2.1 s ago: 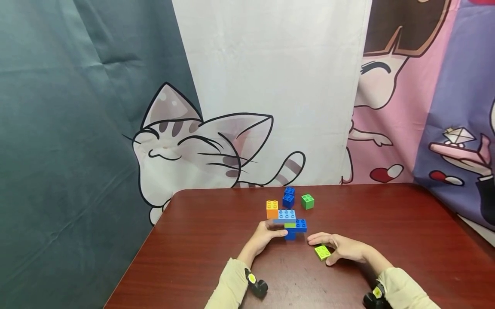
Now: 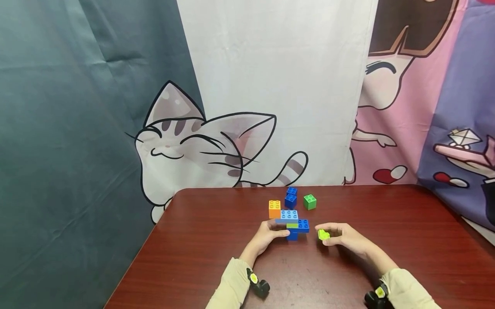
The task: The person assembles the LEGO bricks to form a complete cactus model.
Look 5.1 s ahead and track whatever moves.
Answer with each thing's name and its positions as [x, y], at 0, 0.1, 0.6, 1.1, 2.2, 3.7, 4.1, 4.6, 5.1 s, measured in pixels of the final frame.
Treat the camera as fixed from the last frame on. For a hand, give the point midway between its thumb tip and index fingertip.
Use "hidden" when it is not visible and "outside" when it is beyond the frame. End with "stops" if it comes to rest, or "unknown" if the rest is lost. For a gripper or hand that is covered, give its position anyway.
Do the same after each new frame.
flat lime green LEGO plate: [324, 234] [324, 232] [322, 221] [316, 217] [309, 221] stops
right hand: [319, 236] [319, 232] [317, 222] [309, 216] [304, 216] stops

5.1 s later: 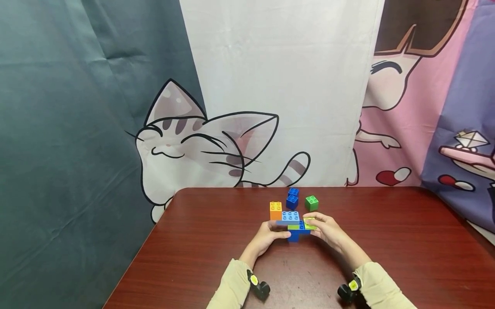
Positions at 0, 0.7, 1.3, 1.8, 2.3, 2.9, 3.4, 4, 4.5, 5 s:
right hand: [304, 220] [304, 219] [304, 220] [305, 219] [313, 214] [320, 206] [316, 202] [313, 203] [316, 205] [318, 206]

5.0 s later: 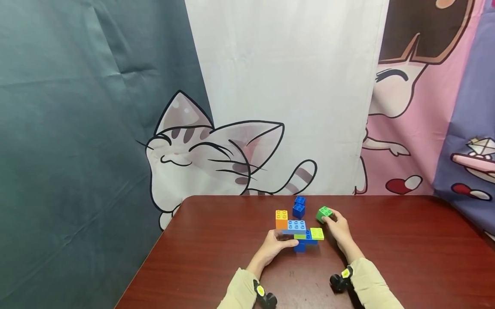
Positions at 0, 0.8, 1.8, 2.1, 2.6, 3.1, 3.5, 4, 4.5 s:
green square LEGO brick: [324, 215] [314, 211] [303, 214] [301, 216] stops
right hand: [326, 215] [317, 209] [304, 209] [301, 212] stops

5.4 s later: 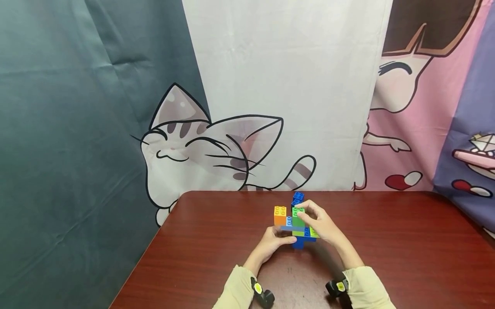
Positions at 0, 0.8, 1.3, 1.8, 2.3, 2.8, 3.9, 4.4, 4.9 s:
dark blue square LEGO brick: [299, 197] [299, 197] [299, 197] [299, 197] [298, 196] [299, 197] [305, 196] [315, 191] [322, 205]
left hand: [296, 235] [288, 220] stops
right hand: [297, 213] [298, 212] [309, 194] [303, 193] [300, 196] [299, 198] [303, 192] [316, 188] [321, 202]

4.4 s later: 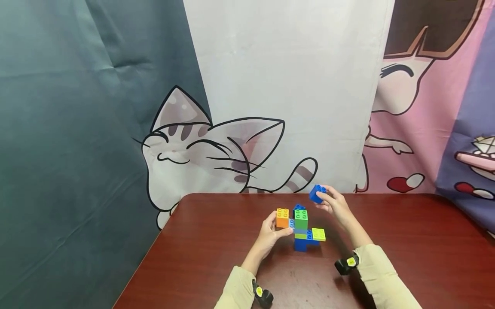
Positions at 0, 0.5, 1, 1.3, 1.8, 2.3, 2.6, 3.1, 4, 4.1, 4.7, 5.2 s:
dark blue square LEGO brick: [318, 194] [325, 208] [329, 215] [327, 224] [327, 228] stops
right hand: [318, 190] [323, 205] [328, 209] [327, 220] [326, 224] [323, 225] [321, 224] [322, 223] [322, 224] [322, 224] [324, 219] [319, 217]

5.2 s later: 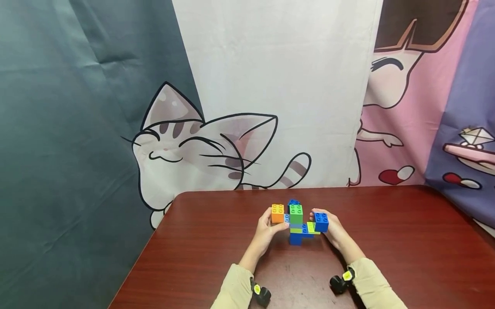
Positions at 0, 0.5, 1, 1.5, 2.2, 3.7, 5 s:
dark blue square LEGO brick: [294, 203] [294, 203] [294, 203] [295, 203] [308, 205] [316, 188] [301, 197]
right hand: [313, 211] [310, 203] [299, 207] [298, 206] [310, 205] [319, 183] [302, 190]

